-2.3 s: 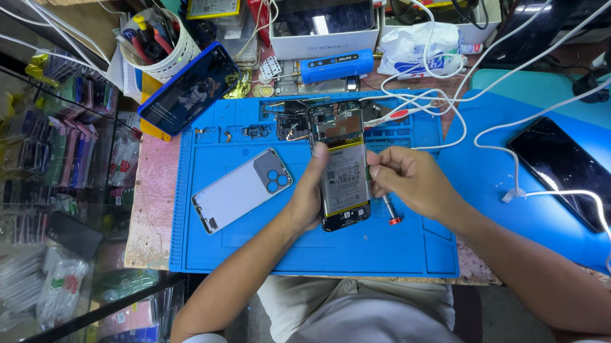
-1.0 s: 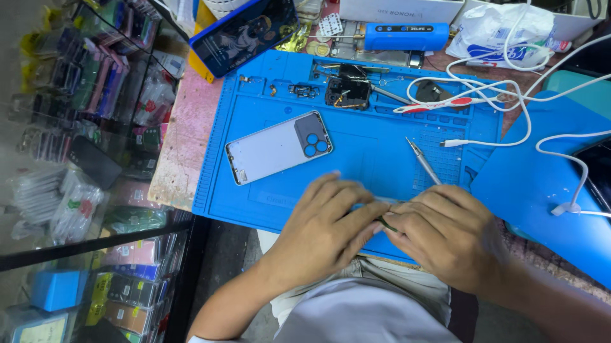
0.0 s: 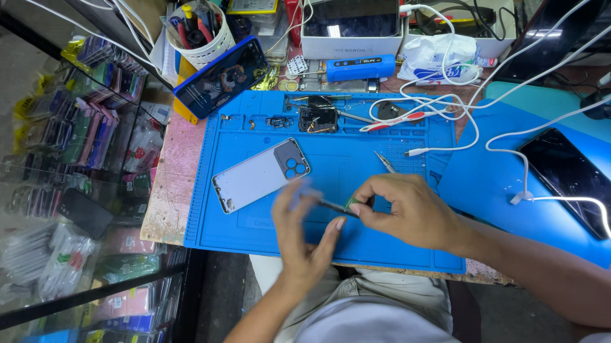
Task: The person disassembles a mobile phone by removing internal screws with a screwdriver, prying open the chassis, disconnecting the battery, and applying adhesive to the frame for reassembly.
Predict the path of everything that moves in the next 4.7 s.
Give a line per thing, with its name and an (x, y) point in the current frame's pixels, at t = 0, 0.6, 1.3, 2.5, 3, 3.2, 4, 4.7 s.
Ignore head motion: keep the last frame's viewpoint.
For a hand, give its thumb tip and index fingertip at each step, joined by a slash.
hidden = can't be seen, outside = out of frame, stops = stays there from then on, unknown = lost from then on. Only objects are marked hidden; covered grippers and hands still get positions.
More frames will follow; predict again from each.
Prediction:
opened phone with black screen: (334, 207) (341, 244) (325, 245) (255, 290) (305, 223) (322, 208) (329, 212) (328, 219)
silver battery with yellow edges: hidden (332, 216) (348, 217) (212, 154) stops
left hand: (344, 223)/(314, 198) (337, 222)/(324, 186) (282, 211)/(302, 181) (171, 267)/(227, 220) (249, 189)/(300, 176) (279, 174)/(316, 154) (297, 170)/(334, 162) (294, 175)/(334, 161)
right hand: (355, 213)/(359, 204) (348, 259)/(344, 244) (364, 208)/(378, 211) (220, 135)/(226, 121) (319, 232)/(312, 225) (343, 238)/(333, 229) (345, 235)/(340, 225) (365, 197)/(371, 187)

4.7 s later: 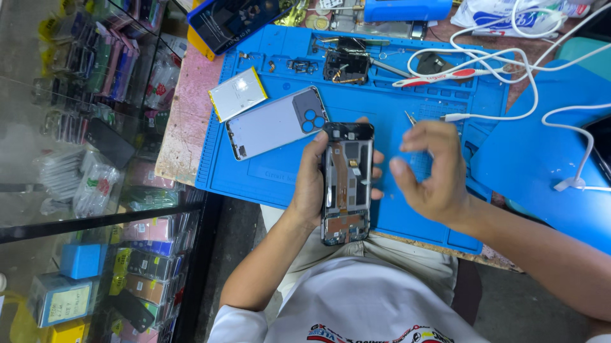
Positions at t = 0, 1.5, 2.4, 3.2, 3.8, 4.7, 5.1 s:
opened phone with black screen: (347, 183) (376, 167) (343, 174) (354, 181) stops
metal precision craft knife: (391, 69) (391, 69) (391, 69) (391, 69) (408, 74) hidden hidden
left hand: (318, 130)/(365, 121) (364, 153)/(347, 114) (358, 254)/(357, 200) (338, 252)/(342, 240) (345, 259)/(343, 256) (354, 224)/(348, 205) (366, 280)/(378, 266)
right hand: (393, 165)/(403, 156) (371, 197)/(365, 150) (434, 241)/(441, 232) (453, 263)/(477, 269) (431, 101)/(437, 100) (297, 127)/(295, 116) (295, 128)/(286, 112)

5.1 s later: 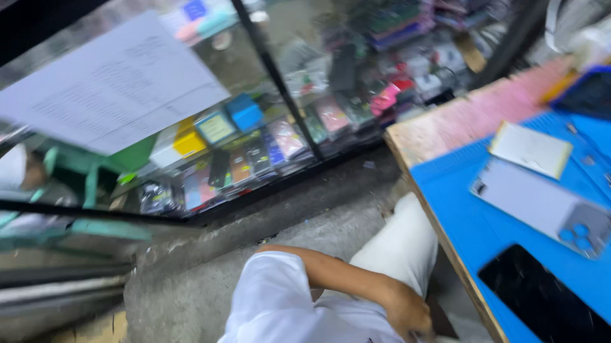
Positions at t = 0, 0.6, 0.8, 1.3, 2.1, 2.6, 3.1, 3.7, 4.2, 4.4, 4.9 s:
opened phone with black screen: (539, 297) (571, 287) (570, 287) (567, 289) (561, 286) (561, 287) (561, 286) (565, 268) (560, 272) (573, 272) (596, 230)
left hand: (410, 338)/(429, 337) (575, 324)/outside (570, 322)/(602, 291) (568, 326)/(599, 294) (564, 325)/(593, 292) (563, 324)/(591, 293) (560, 325)/(596, 293) (571, 298)/outside (571, 294)/outside (583, 297)/outside outside
right hand: (549, 191)/(557, 169) outside outside outside outside outside outside outside outside outside outside

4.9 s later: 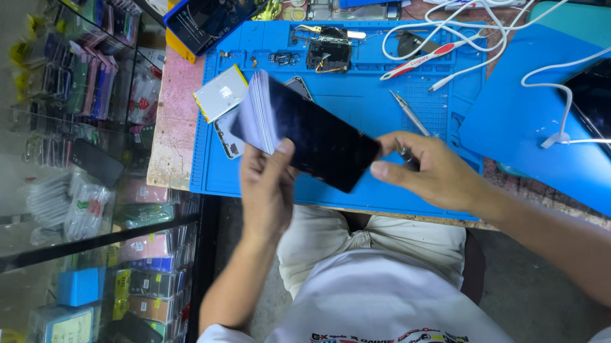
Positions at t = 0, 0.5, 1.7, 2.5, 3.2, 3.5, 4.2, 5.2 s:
opened phone with black screen: (307, 131) (324, 160) (329, 152) (326, 158) (324, 160) (323, 159) (334, 148) (332, 160)
metal precision craft knife: (406, 154) (412, 148) (468, 161) (452, 163) (454, 156) (454, 151) (449, 142) (439, 121)
left hand: (285, 144)/(276, 122) (297, 183)/(293, 163) (357, 158)/(371, 140) (353, 164)/(368, 146) (353, 165)/(367, 149) (352, 162)/(363, 145) (299, 177)/(299, 171) (354, 185)/(350, 142)
right hand: (379, 171)/(377, 155) (386, 164)/(384, 159) (413, 168)/(418, 152) (402, 174)/(402, 157) (401, 176)/(396, 160) (405, 169)/(402, 157) (405, 143)/(402, 135) (389, 141)/(386, 129)

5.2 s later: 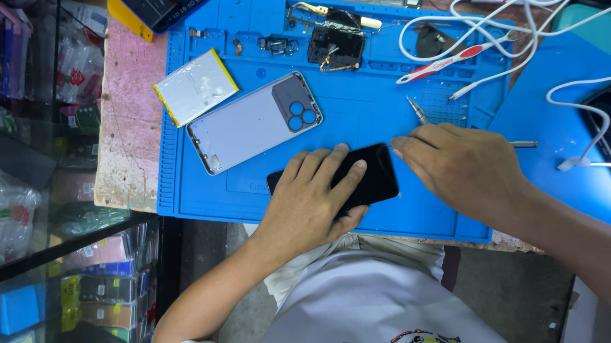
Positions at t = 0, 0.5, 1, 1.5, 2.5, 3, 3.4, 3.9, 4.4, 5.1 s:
metal precision craft knife: (463, 145) (470, 144) (467, 130) (472, 132) (455, 149) (445, 147) (453, 140) (451, 131) stops
red squeeze bottle: hidden hidden hidden hidden hidden hidden hidden (340, 133) (350, 126) (353, 125)
left hand: (362, 211)/(359, 163) (365, 208)/(360, 159) (364, 205)/(359, 156) (350, 196)/(368, 148) unknown
right hand: (403, 162)/(399, 147) (421, 161)/(401, 137) (416, 153)/(402, 139) (409, 155)/(413, 144) (410, 171)/(407, 155) (407, 168)/(407, 153) (413, 161)/(413, 147) (408, 156)/(405, 143) stops

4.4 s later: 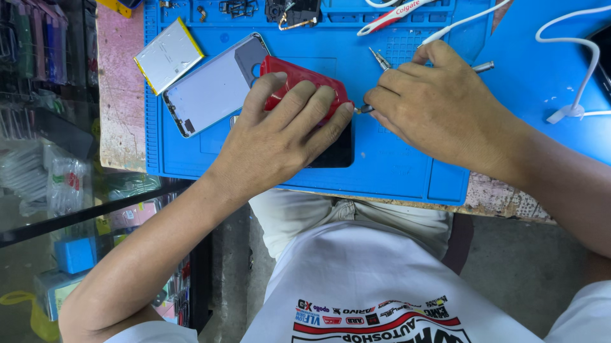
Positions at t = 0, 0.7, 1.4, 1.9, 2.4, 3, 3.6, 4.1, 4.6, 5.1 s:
opened phone with black screen: (305, 143) (305, 143) (305, 143) (305, 143) (305, 143) (284, 132) (279, 131) (279, 134) stops
metal precision craft knife: (424, 90) (424, 92) (423, 92) (415, 94) (417, 94) (435, 101) (440, 104) (439, 107) (441, 114) (439, 114)
right hand: (377, 120)/(377, 102) (378, 120)/(379, 104) (378, 120)/(379, 109) (376, 116)/(375, 106) (372, 121)/(374, 111) (369, 125)/(371, 111) (373, 137)/(372, 121) (376, 142)/(372, 122) (380, 150)/(373, 132) (380, 149)/(364, 130)

